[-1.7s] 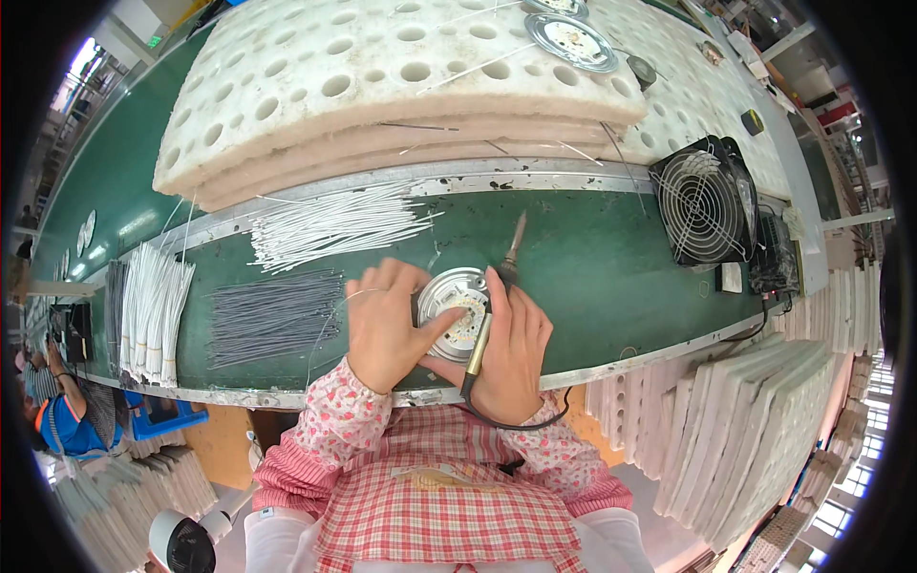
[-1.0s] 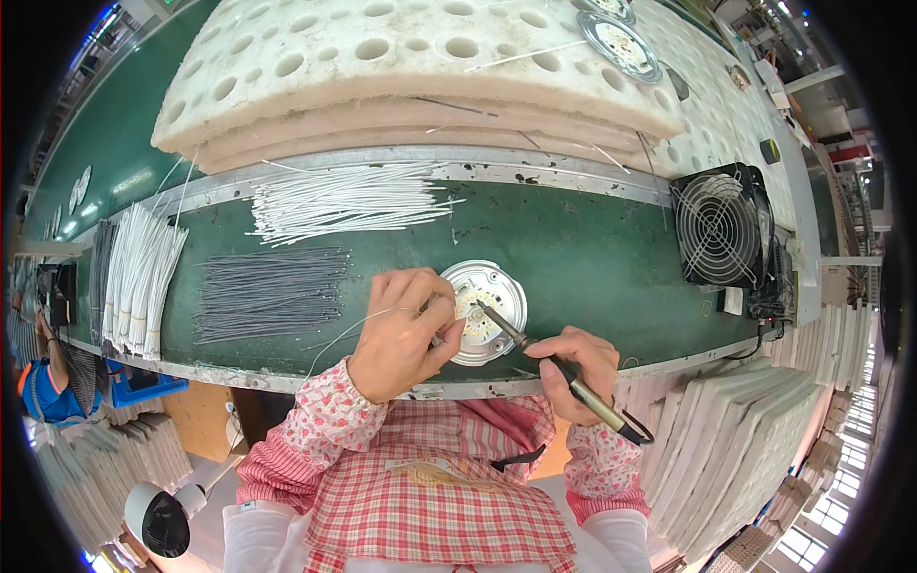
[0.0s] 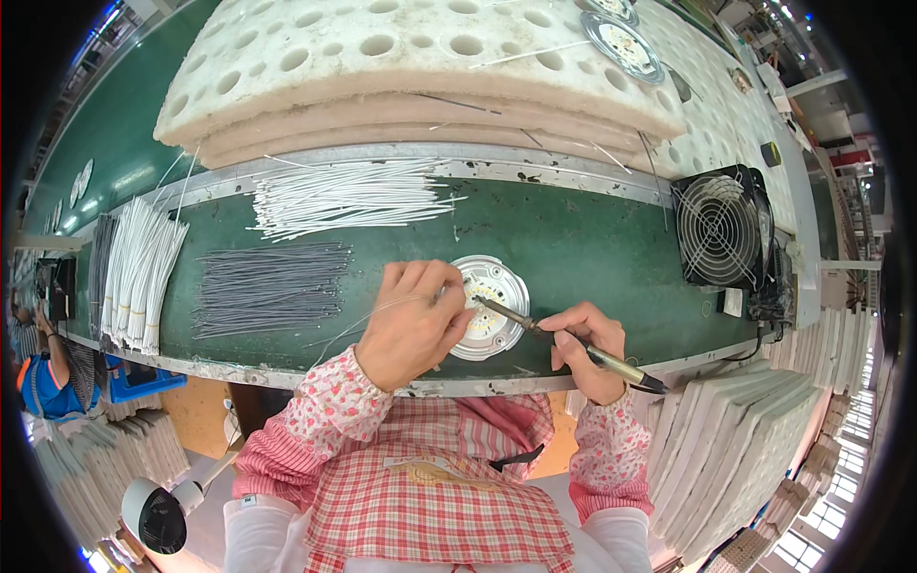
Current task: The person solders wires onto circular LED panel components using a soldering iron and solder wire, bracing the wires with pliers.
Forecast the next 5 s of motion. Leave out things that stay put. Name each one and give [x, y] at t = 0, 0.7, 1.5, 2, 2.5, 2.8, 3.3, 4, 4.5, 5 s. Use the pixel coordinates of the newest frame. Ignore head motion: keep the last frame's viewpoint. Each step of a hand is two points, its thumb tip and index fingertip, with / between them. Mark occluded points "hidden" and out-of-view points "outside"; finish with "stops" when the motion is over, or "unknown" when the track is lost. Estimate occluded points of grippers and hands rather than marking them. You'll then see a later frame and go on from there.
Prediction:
soldering iron: [573, 344] [575, 348] [521, 300] [533, 379] [583, 337] [573, 324] [553, 326] [538, 289] [526, 297] [564, 377]
thin solder wire: [380, 308] [393, 332] [381, 229] [386, 184] [432, 226] [423, 264] [399, 265] [384, 279] [385, 277] [398, 278]
round LED panel: [481, 307] [481, 307] [478, 308] [487, 375] [542, 287] [536, 286] [502, 301] [492, 304] stops
white lead wire: hidden hidden hidden hidden [478, 227] [381, 286] [356, 305] [349, 304] stops
gray lead wire: hidden hidden hidden hidden [511, 276] [471, 196] [481, 197] hidden hidden [585, 286]
left hand: [460, 317]/[451, 312] [433, 333]/[473, 299] [465, 255]/[466, 240] [453, 205]/[448, 197] [495, 234]/[490, 224] [510, 296]/[514, 285] [483, 303]/[491, 287] [470, 298]/[470, 292] [463, 286]/[452, 283] [469, 308]/[458, 305]
right hand: [556, 336]/[546, 328] [532, 352]/[552, 306] [458, 357]/[521, 272] [509, 407]/[515, 369] [546, 323]/[565, 299] [543, 315]/[564, 283] [485, 355]/[547, 279] [452, 348]/[538, 255] [471, 334]/[531, 265] [545, 366]/[540, 346]

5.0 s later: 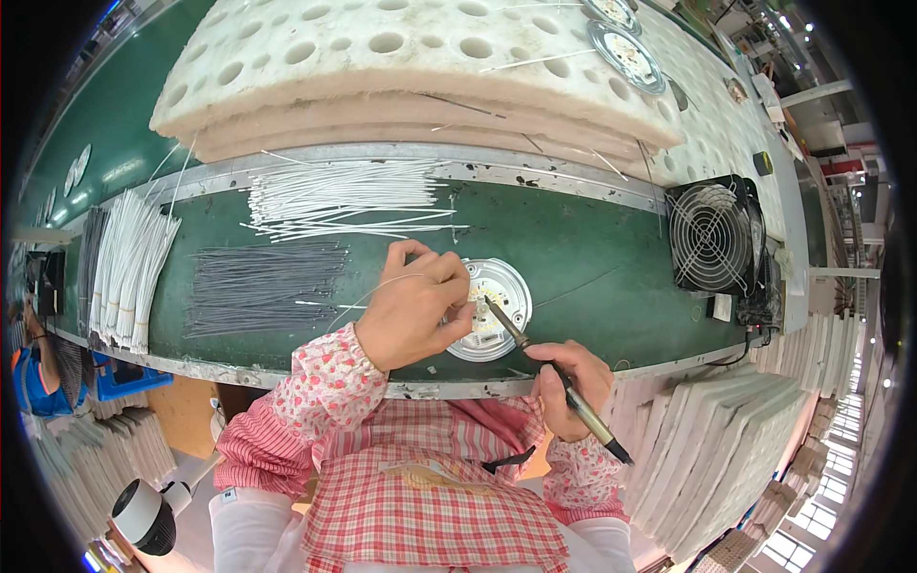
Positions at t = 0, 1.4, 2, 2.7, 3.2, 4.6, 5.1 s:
soldering iron: [559, 380] [558, 368] [553, 322] [575, 313] [572, 327] [572, 284] [554, 283]
thin solder wire: [394, 279] [383, 332] [385, 251] hidden hidden [380, 319] [334, 310]
round LED panel: [484, 309] [484, 309] [493, 311] outside outside stops
white lead wire: [337, 305] [335, 304] [426, 138] [511, 27] hidden hidden hidden
gray lead wire: [577, 288] [577, 288] [599, 285] hidden hidden hidden hidden
left hand: [464, 310]/[453, 307] [432, 329]/[475, 295] [487, 297]/[491, 246] outside outside [500, 323]/[480, 320] [418, 285]/[395, 303]
right hand: [539, 369]/[536, 349] [532, 357]/[537, 328] [464, 366]/[560, 293] [501, 338]/[585, 293] [523, 326]/[590, 284] [552, 314]/[551, 301] [543, 317]/[550, 295]

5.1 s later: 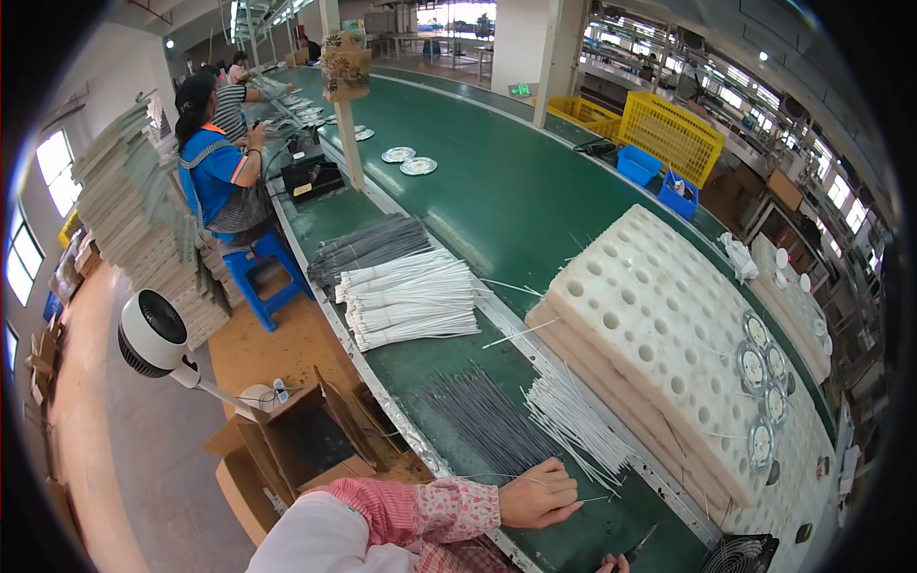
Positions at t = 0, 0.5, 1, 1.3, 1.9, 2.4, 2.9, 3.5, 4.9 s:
soldering iron: [632, 553] [630, 558] [635, 554] [628, 562] outside outside outside outside [648, 526]
thin solder wire: [523, 480] [527, 482] [429, 280] [357, 194] [386, 192] [406, 192] [462, 134] hidden [568, 494]
round LED panel: [418, 166] [418, 166] [418, 166] [418, 166] [418, 166] [444, 198] [449, 161] [605, 544] [624, 560]
left hand: [580, 507]/[561, 506] [579, 506]/[557, 508] [459, 258]/[443, 272] [401, 182]/[396, 188] [420, 192]/[408, 180] [446, 211]/[433, 203] [446, 156]/[460, 147] [554, 520]/[572, 517] [597, 547]/[607, 542]
right hand: [613, 567]/[622, 559] [615, 569]/[621, 562] [605, 572]/[615, 565] [600, 572]/[615, 570] outside outside [587, 568]/[612, 560] outside/[637, 568] outside/[642, 537]

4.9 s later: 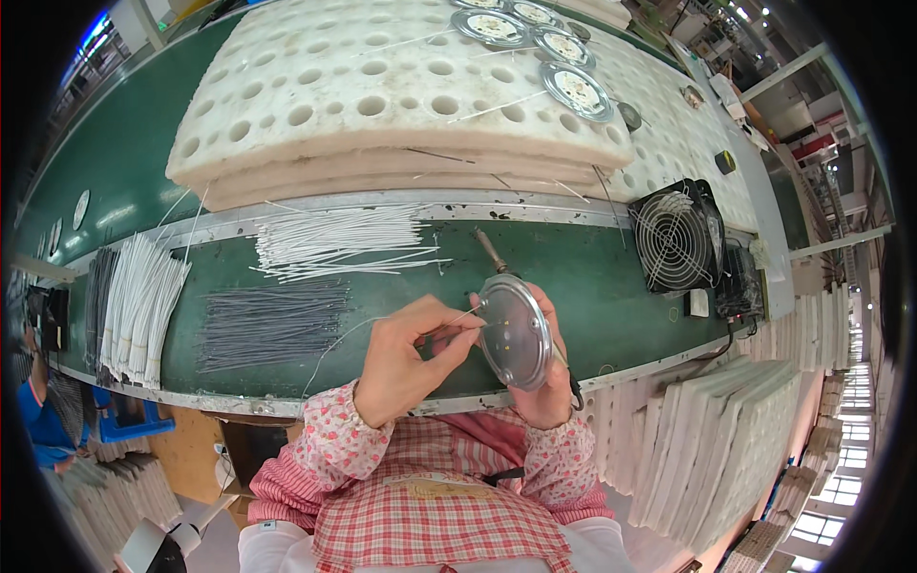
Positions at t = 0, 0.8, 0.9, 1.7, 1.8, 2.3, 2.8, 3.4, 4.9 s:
soldering iron: [504, 272] [513, 318] [513, 318] [507, 320] [535, 361] [546, 383] [549, 372] [552, 364] [545, 338]
thin solder wire: [375, 319] [355, 332] [355, 332] [346, 320] [347, 327] [375, 341] [377, 339] [387, 364] [359, 302]
round LED panel: [514, 332] [471, 348] [472, 349] [468, 335] [470, 334] [470, 334] [470, 334] [470, 334] [499, 303]
gray lead wire: [437, 334] [418, 347] [418, 348] hidden hidden hidden hidden hidden hidden
left hand: [472, 339]/[476, 325] [448, 349]/[456, 337] [448, 350]/[455, 337] [417, 313]/[404, 310] [413, 321]/[403, 322] [444, 358]/[428, 363] [449, 350]/[433, 355] [430, 362]/[458, 329] [467, 300]/[465, 289]
right hand: [554, 356]/[519, 282] [441, 410]/[491, 315] [441, 410]/[490, 315] [466, 362]/[498, 310] [502, 372]/[515, 338] [528, 384]/[522, 367] [538, 371]/[525, 358] [549, 360]/[531, 351] [515, 328]/[532, 302]

